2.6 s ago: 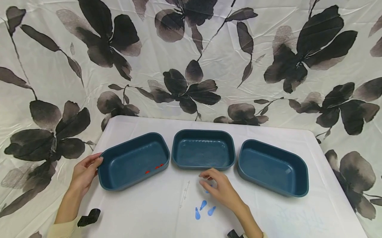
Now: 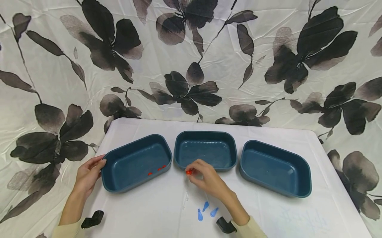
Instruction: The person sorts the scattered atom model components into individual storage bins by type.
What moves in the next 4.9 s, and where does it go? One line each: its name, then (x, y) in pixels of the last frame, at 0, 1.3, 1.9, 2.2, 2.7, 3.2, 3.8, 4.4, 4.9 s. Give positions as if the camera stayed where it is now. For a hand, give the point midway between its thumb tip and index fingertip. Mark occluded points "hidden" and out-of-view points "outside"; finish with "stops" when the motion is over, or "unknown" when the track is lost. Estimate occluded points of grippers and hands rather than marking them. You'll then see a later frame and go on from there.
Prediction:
red atom ball: (189, 172) (169, 157) (159, 157) (156, 157) (151, 161) (146, 164) (145, 169) (145, 172) (145, 174)
right hand: (182, 173) (161, 158) (153, 158) (149, 158) (144, 161) (140, 166) (139, 170) (140, 173) (141, 170)

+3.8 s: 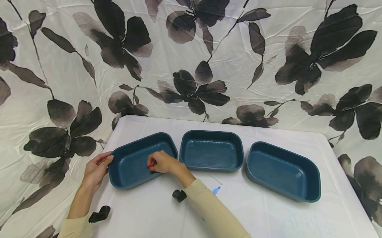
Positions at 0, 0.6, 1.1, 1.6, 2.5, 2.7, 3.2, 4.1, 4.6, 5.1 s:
left hand: (109, 153) (110, 153) (110, 153) (110, 153) (110, 153) (110, 153) (110, 153) (108, 153) (116, 153) (136, 156)
right hand: (145, 167) (146, 171) (147, 168) (149, 165) (157, 161) (160, 160) (169, 159) (185, 165) (194, 168) (203, 172)

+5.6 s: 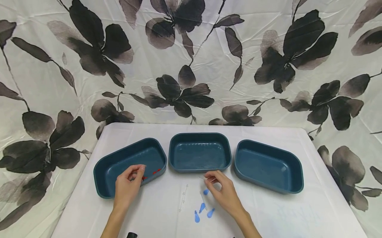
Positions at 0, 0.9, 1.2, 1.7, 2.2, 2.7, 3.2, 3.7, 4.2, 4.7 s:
blue teardrop orbital piece: (206, 192) (206, 192) (206, 192) (206, 192) (207, 191) (204, 193) (205, 189) (205, 178) (205, 165) (202, 161)
left hand: (140, 166) (165, 169) (169, 170) (174, 170) (174, 168) stops
right hand: (199, 178) (207, 185) (205, 188) (203, 189) (201, 191) (201, 192) (202, 188) (202, 178) (202, 164) (198, 161)

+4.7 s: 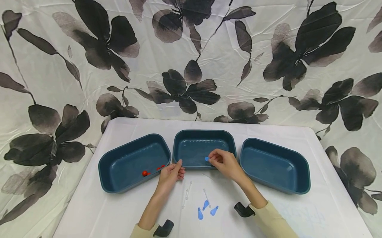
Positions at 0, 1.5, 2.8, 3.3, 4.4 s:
right hand: (203, 159) (203, 160) (210, 160) (211, 172) (208, 200)

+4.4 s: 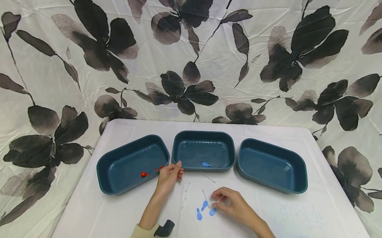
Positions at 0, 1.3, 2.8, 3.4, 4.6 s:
blue teardrop orbital piece: (213, 212) (212, 209) (207, 173) (207, 160) (206, 156)
right hand: (207, 200) (206, 208) (202, 174) (202, 160) (202, 156)

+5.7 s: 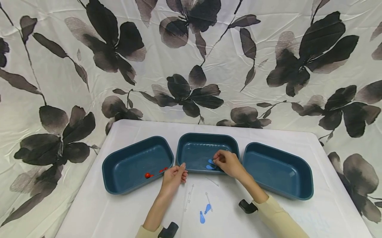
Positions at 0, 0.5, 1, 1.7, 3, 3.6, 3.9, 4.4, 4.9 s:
blue teardrop orbital piece: (202, 218) (202, 218) (202, 218) (202, 218) (202, 218) (202, 216) (200, 216) (199, 204) (202, 190)
right hand: (209, 159) (208, 162) (207, 167) (202, 183) (195, 213) (194, 214) (192, 215) (194, 204) (195, 190)

